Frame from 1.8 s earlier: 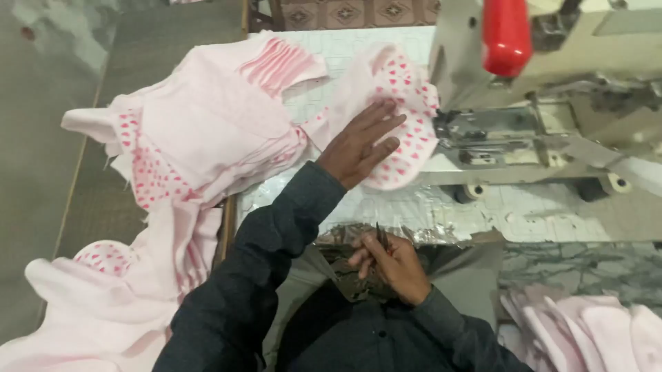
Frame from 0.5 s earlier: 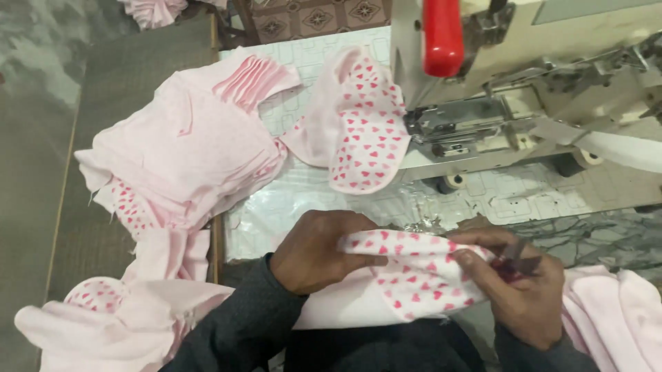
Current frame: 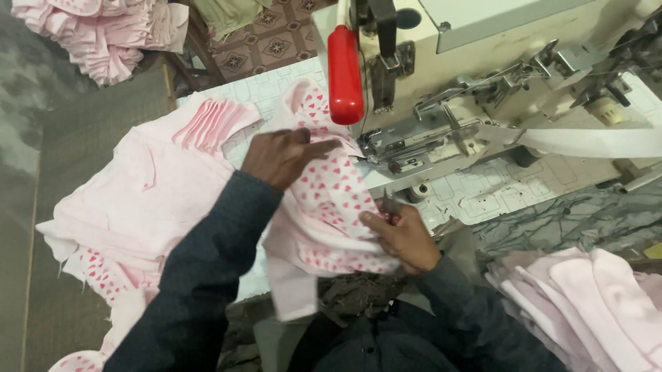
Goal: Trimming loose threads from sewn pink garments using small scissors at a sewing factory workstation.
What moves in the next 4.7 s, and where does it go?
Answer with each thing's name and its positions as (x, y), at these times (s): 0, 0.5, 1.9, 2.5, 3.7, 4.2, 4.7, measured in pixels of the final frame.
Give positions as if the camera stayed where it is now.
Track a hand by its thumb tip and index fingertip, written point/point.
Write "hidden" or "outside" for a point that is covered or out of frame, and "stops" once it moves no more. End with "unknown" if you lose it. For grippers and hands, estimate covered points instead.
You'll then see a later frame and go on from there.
small red-handled thread snips: (387, 210) (426, 211) (403, 224) (367, 228) (416, 196) (411, 231) (290, 279)
pink heart-print baby garment: (305, 103) (305, 103) hidden hidden (269, 175) (228, 198) (218, 218)
pink heart-print baby garment: (326, 217) (347, 215) (336, 194) (332, 179) (332, 185) (332, 211) (343, 211)
left hand: (324, 154)/(329, 147) (349, 164)/(353, 161) (338, 179)/(347, 164) (360, 206)/(378, 163) (272, 135)/(280, 112) (257, 250)/(256, 244) (253, 249)/(250, 243)
right hand: (364, 215)/(365, 213) (399, 208)/(397, 214) (381, 219)/(374, 223) (332, 220)/(350, 241) (380, 202)/(389, 190) (411, 245)/(403, 211) (286, 271)/(271, 258)

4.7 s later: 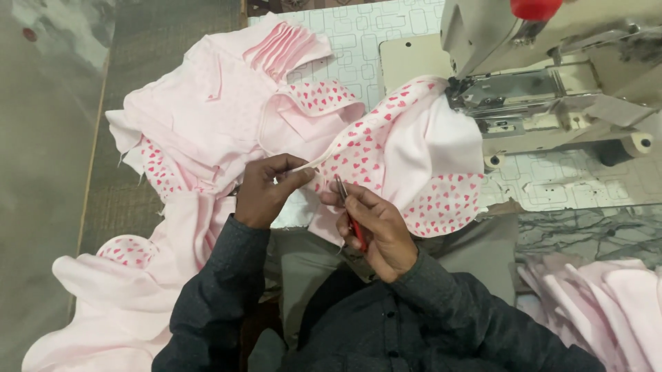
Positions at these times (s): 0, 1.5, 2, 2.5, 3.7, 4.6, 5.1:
small red-handled thread snips: (350, 210) (334, 183) (371, 194) (349, 186) (274, 105) (176, 41) (85, 285)
pink heart-print baby garment: (305, 124) (311, 116) (304, 123) (296, 121) (294, 167) (228, 241) outside
pink heart-print baby garment: (409, 160) (419, 150) (418, 147) (407, 145) (372, 183) stops
left hand: (317, 173)/(314, 167) (323, 179)/(320, 173) (311, 179)/(307, 168) (323, 188)/(322, 175) (278, 159)/(275, 159) (63, 321)/outside outside
right hand: (349, 199)/(333, 186) (337, 182)/(330, 191) (367, 179)/(363, 175) (336, 199)/(341, 177) (275, 136)/(284, 109) (221, 147)/(189, 115) (90, 269)/(27, 288)

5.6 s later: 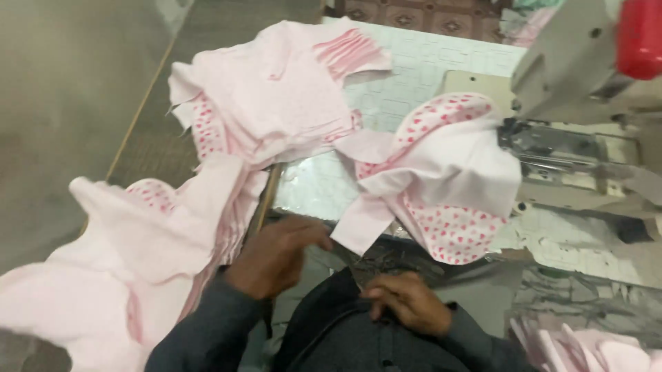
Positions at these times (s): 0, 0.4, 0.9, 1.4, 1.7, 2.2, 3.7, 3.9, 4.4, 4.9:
small red-handled thread snips: (387, 235) (580, 259) (548, 205) (547, 218) (550, 216) (561, 216) (509, 218) (478, 218) (471, 220) (534, 220)
pink heart-print baby garment: (440, 178) (469, 169) (472, 198) (481, 179) (480, 173) (482, 144) (518, 147) (499, 152) (515, 154) (502, 164)
left hand: (289, 248)/(324, 250) (413, 190)/(421, 197) (370, 264)/(362, 266) (365, 237)/(374, 241) (365, 216)/(382, 217) (384, 180)/(402, 186) (454, 150)/(497, 155) (502, 165)/(533, 155) (498, 184)/(545, 163) (493, 210)/(548, 150)
right hand: (370, 293)/(363, 299) (558, 237)/(546, 237) (510, 194)/(520, 191) (502, 210)/(509, 203) (506, 208)/(512, 199) (516, 202)/(522, 195) (481, 208)/(482, 212) (451, 202)/(446, 208) (447, 201)/(446, 224) (514, 214)/(510, 210)

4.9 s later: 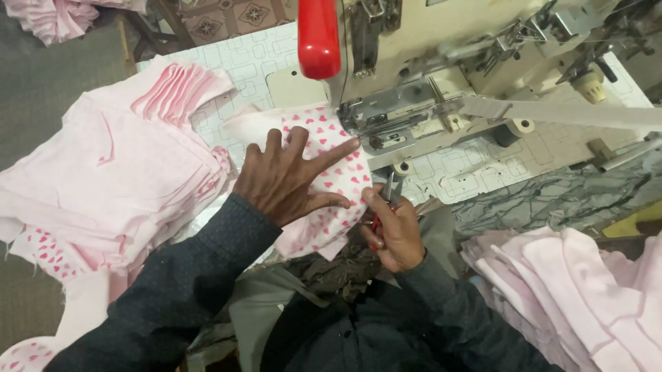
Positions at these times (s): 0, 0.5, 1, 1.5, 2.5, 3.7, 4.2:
small red-handled thread snips: (390, 194) (400, 173) (397, 177) (381, 163) hidden (364, 204) (415, 168)
pink heart-print baby garment: (316, 176) (308, 166) (283, 193) (275, 163) (279, 214) (305, 201) (339, 196)
left hand: (350, 207)/(353, 137) (297, 202)/(273, 139) (249, 197)/(253, 160) (232, 142)/(180, 111) (321, 362)/(324, 327) (333, 162)/(348, 149) (337, 172)/(334, 148)
right hand: (371, 198)/(368, 195) (362, 179)/(367, 168) (357, 181)/(368, 174) (355, 149)/(379, 165) (324, 242)/(317, 233) (330, 208)/(332, 213) (377, 177)/(380, 175)

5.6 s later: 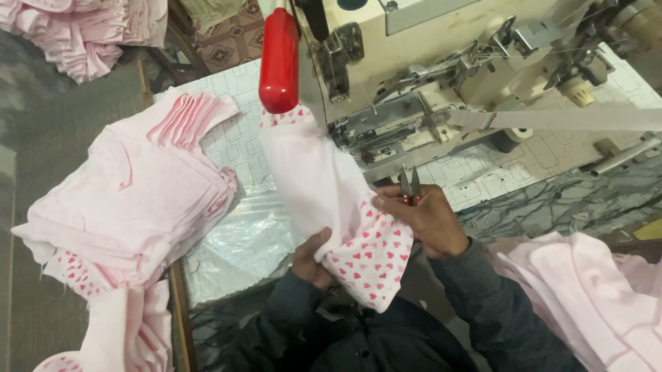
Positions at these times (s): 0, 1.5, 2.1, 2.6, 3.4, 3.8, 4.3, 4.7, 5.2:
small red-handled thread snips: (410, 188) (371, 225) (395, 192) (396, 182) hidden hidden (231, 180) (336, 269) (383, 190)
pink heart-print baby garment: (331, 202) (320, 191) (310, 181) (297, 166) (239, 97) stops
pink heart-print baby garment: (124, 191) (124, 191) (124, 191) (124, 191) (124, 191) (151, 188) (57, 222) (282, 311) (297, 207)
left hand: (326, 217)/(351, 208) (347, 198)/(354, 169) (345, 221)/(348, 164) (332, 185)/(328, 161) (192, 197)/(207, 177) (126, 176)/(133, 168) (141, 192)/(119, 191) (229, 278)/(227, 254) (300, 127)/(290, 124)
right hand: (378, 201)/(381, 199) (338, 222)/(351, 240) (360, 192)/(365, 193) (355, 180)/(364, 184) (290, 253)/(267, 235) (263, 261)/(244, 246) (222, 181)/(205, 151) (293, 315)/(331, 299) (338, 198)/(356, 188)

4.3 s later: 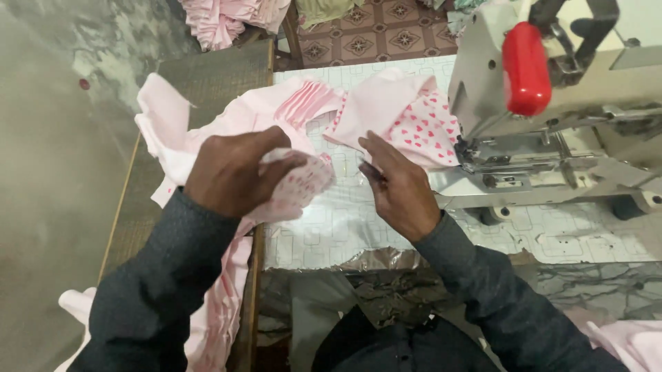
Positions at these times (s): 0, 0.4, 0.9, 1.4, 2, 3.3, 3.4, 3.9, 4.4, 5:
small red-handled thread snips: (372, 172) (477, 285) (507, 223) (531, 234) (509, 220) (496, 238) (505, 235) (503, 229) (501, 226) (476, 253)
pink heart-print baby garment: (398, 116) (398, 116) (398, 116) (398, 116) (398, 116) (398, 116) (398, 116) (381, 104) (364, 122) (348, 155)
pink heart-print baby garment: (233, 165) (404, 307) (411, 213) (433, 219) (429, 192) (425, 212) (421, 218) (420, 206) (412, 202) (411, 204)
left hand: (303, 160)/(286, 154) (367, 260)/(369, 238) (438, 141)/(428, 135) (470, 191)/(465, 173) (426, 176)/(385, 99) (463, 239)/(488, 178) (461, 245)/(486, 182) (385, 128)/(427, 106) (339, 158)/(334, 145) (332, 213)/(319, 216)
right hand: (363, 170)/(361, 139) (424, 314)/(465, 312) (459, 218)/(476, 213) (490, 222)/(487, 216) (474, 209)/(476, 207) (470, 223)/(465, 227) (476, 217)/(472, 215) (468, 227)/(470, 227) (467, 225)/(470, 223) (477, 276)/(471, 234)

